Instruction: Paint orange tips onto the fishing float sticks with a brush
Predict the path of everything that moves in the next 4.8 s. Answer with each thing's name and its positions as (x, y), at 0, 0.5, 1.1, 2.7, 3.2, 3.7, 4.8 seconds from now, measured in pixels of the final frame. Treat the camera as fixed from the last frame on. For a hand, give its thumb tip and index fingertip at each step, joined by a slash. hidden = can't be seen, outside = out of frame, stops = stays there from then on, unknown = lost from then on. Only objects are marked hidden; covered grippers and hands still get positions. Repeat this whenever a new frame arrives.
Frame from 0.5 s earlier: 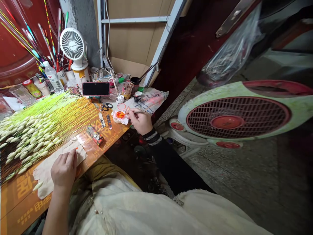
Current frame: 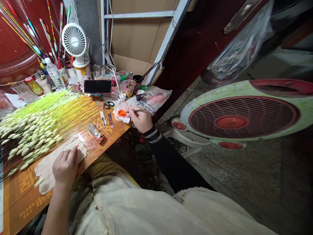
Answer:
thin paintbrush: (135, 111) (140, 114) (145, 115) (145, 108) (148, 114) (129, 133) (119, 142)
right hand: (130, 110)/(127, 114) (135, 113)/(131, 114) (139, 113)/(134, 114) (145, 105)/(136, 107) (147, 113)/(137, 111) (127, 132)/(120, 131) (118, 145)/(112, 142)

